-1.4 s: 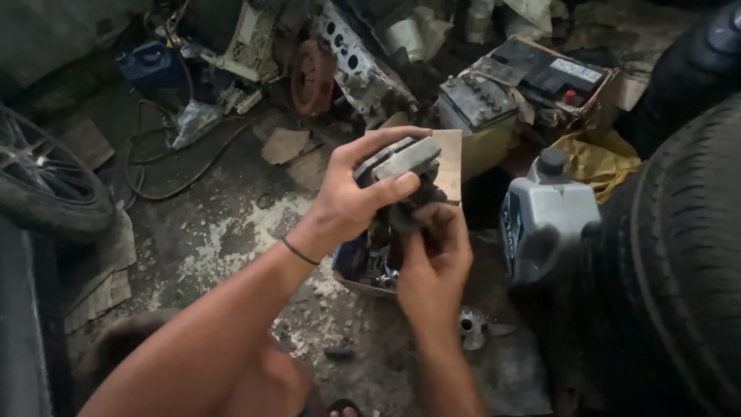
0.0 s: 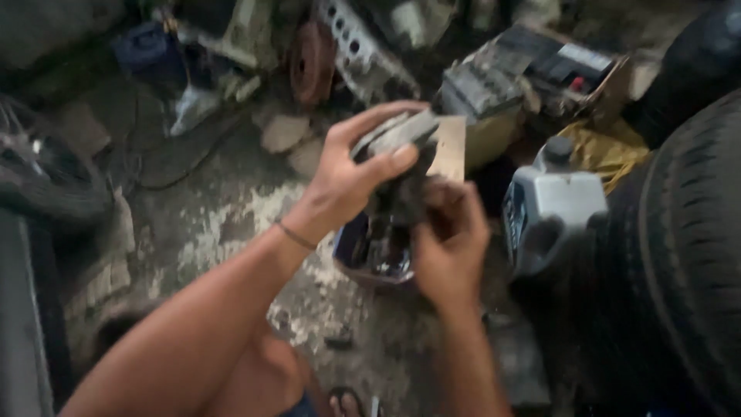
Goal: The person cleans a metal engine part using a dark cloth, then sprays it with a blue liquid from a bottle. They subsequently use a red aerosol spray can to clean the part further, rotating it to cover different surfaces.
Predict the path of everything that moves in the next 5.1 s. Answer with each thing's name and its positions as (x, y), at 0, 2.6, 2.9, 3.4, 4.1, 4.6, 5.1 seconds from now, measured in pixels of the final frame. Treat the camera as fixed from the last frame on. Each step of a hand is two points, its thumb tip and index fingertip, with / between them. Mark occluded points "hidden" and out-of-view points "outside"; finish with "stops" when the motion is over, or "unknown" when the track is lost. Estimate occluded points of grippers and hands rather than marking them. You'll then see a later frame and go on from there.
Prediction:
round metal engine housing: (396, 156) (390, 264) (406, 220) (418, 189) (405, 166) (422, 197) (417, 196)
dark cloth: (411, 203) (413, 301) (405, 257) (464, 209) (464, 197) (451, 202) (445, 229)
left hand: (418, 156)/(427, 111) (389, 235)/(379, 243) (413, 195)/(411, 201) (417, 148)/(434, 141) (390, 106)/(423, 113) (438, 156)/(439, 135) (426, 143)/(437, 125)
right hand: (416, 217)/(425, 193) (407, 243)/(460, 220) (406, 243)/(416, 246) (472, 207)/(473, 201) (466, 206)/(461, 193) (444, 215)/(432, 194) (453, 210)/(441, 187)

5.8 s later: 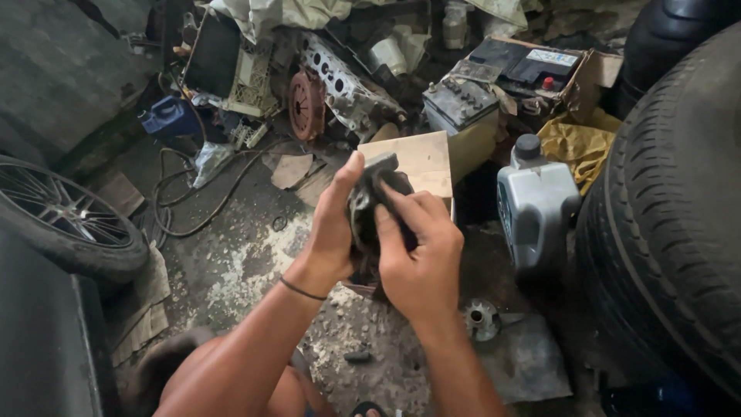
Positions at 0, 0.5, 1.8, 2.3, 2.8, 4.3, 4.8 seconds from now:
round metal engine housing: (373, 208) (373, 219) (391, 221) (375, 212) (369, 204) (369, 210) (368, 211)
dark cloth: (391, 197) (397, 189) (418, 183) (398, 202) (376, 219) (384, 206) (382, 205)
left hand: (358, 155)/(393, 169) (353, 149)/(407, 169) (390, 158)/(421, 181) (351, 146)/(401, 169) (349, 151)/(377, 166) (342, 159)/(378, 172) (348, 159)/(378, 185)
right hand: (380, 207)/(376, 190) (395, 197)/(385, 178) (424, 190)/(411, 179) (397, 210)/(384, 197) (377, 221)/(364, 207) (383, 216)/(370, 201) (387, 215)/(374, 203)

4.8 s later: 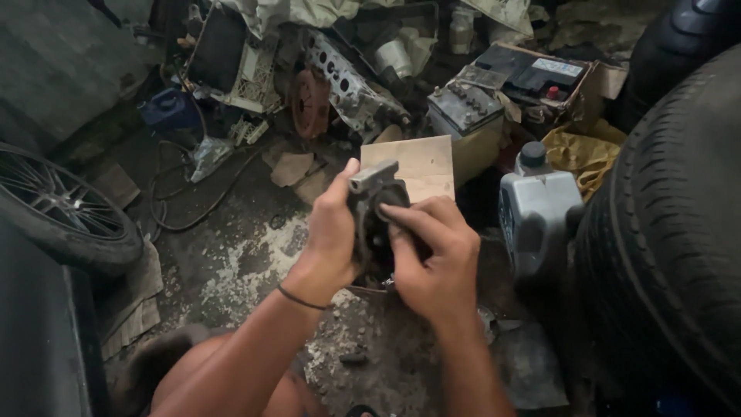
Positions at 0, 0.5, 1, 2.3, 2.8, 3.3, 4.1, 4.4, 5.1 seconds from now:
round metal engine housing: (375, 214) (384, 223) (385, 220) (393, 222) (390, 214) (381, 198) (374, 201) (384, 206) (395, 201)
dark cloth: (391, 208) (418, 203) (434, 196) (434, 192) (411, 197) (409, 205) (392, 219) (419, 215) (436, 211)
left hand: (358, 161)/(386, 188) (369, 159)/(405, 188) (365, 159)/(404, 180) (395, 160)/(417, 184) (384, 166)/(396, 168) (358, 159)/(375, 159) (347, 160)/(354, 153) (361, 158)/(375, 163) (417, 250)/(386, 168)
right hand: (396, 218)/(384, 206) (411, 207)/(405, 193) (434, 197)/(431, 182) (440, 199)/(429, 188) (415, 207)/(400, 195) (413, 205)/(405, 191) (384, 210)/(386, 201) (412, 204)/(415, 193) (434, 204)/(436, 184)

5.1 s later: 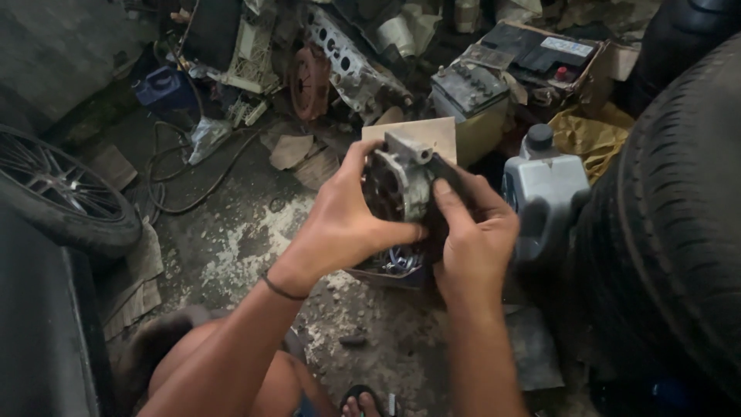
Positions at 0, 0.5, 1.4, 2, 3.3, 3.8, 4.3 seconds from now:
round metal engine housing: (398, 180) (373, 156) (373, 158) (381, 160) (390, 166) (401, 156) (418, 155)
dark cloth: (440, 191) (416, 168) (424, 170) (417, 170) (438, 172) (452, 223) (487, 223)
left hand: (421, 230)/(389, 145) (393, 201)/(356, 123) (402, 206)/(354, 122) (404, 206)/(363, 126) (411, 145)/(370, 149) (398, 121)/(403, 152) (386, 134)/(429, 153)
right hand: (438, 183)/(441, 163) (419, 193)/(401, 167) (432, 191)/(419, 168) (426, 191)/(415, 166) (435, 180)/(435, 173) (463, 191)/(465, 185) (517, 194)/(519, 193)

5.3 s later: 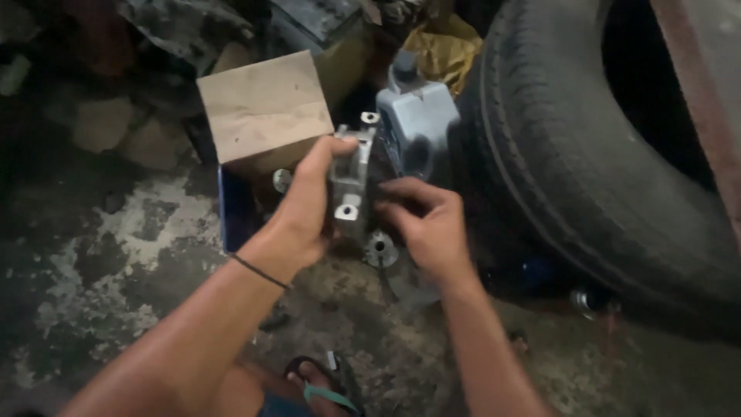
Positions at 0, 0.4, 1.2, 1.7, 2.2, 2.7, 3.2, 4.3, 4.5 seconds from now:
round metal engine housing: (354, 174) (352, 191) (399, 204) (351, 169) (191, 25) (246, 164) (281, 195) (299, 211) (294, 228)
dark cloth: (388, 214) (402, 245) (398, 275) stops
plastic bottle of blue liquid with blue cap: (519, 277) (519, 277) (519, 272) (443, 216) outside (345, 199) (394, 219) (372, 219) (377, 208)
left hand: (356, 145)/(362, 171) (364, 162)/(365, 178) (412, 191)/(379, 179) (346, 137)/(331, 132) (158, 11)/outside (193, 170)/(235, 143) (237, 210)/(266, 174) (271, 205)/(283, 190) (278, 218)/(280, 198)
right hand: (379, 207)/(377, 190) (401, 255)/(393, 244) (499, 264)/(545, 263) (426, 222)/(487, 178) outside (312, 214)/(249, 169) (342, 251)/(293, 213) (347, 256)/(302, 221) (355, 239)/(316, 219)

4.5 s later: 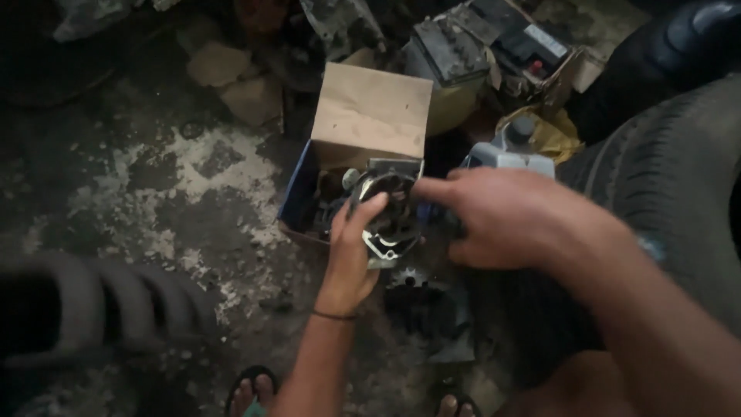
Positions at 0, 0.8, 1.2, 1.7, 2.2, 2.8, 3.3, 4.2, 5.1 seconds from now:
round metal engine housing: (388, 214) (410, 212) (415, 218) (407, 224) (413, 223) (403, 208) (398, 209) (398, 216) (434, 214)
plastic bottle of blue liquid with blue cap: (486, 232) (482, 250) (482, 238) (477, 240) (480, 239) (481, 245) (475, 273) (520, 274) (562, 263)
left hand: (383, 198)/(387, 183) (389, 201)/(406, 193) (404, 213)/(410, 200) (382, 195)/(403, 194) (397, 206)/(405, 196) (368, 198)/(394, 191) (361, 202)/(407, 188) (392, 199)/(384, 202) (398, 212)/(425, 196)
right hand: (457, 250)/(419, 215) (475, 282)/(428, 216) (479, 267)/(437, 208) (473, 275)/(432, 214) (466, 264)/(425, 197) (483, 281)/(440, 223) (475, 307)/(420, 246) (471, 277)/(433, 235) (488, 246)/(462, 176)

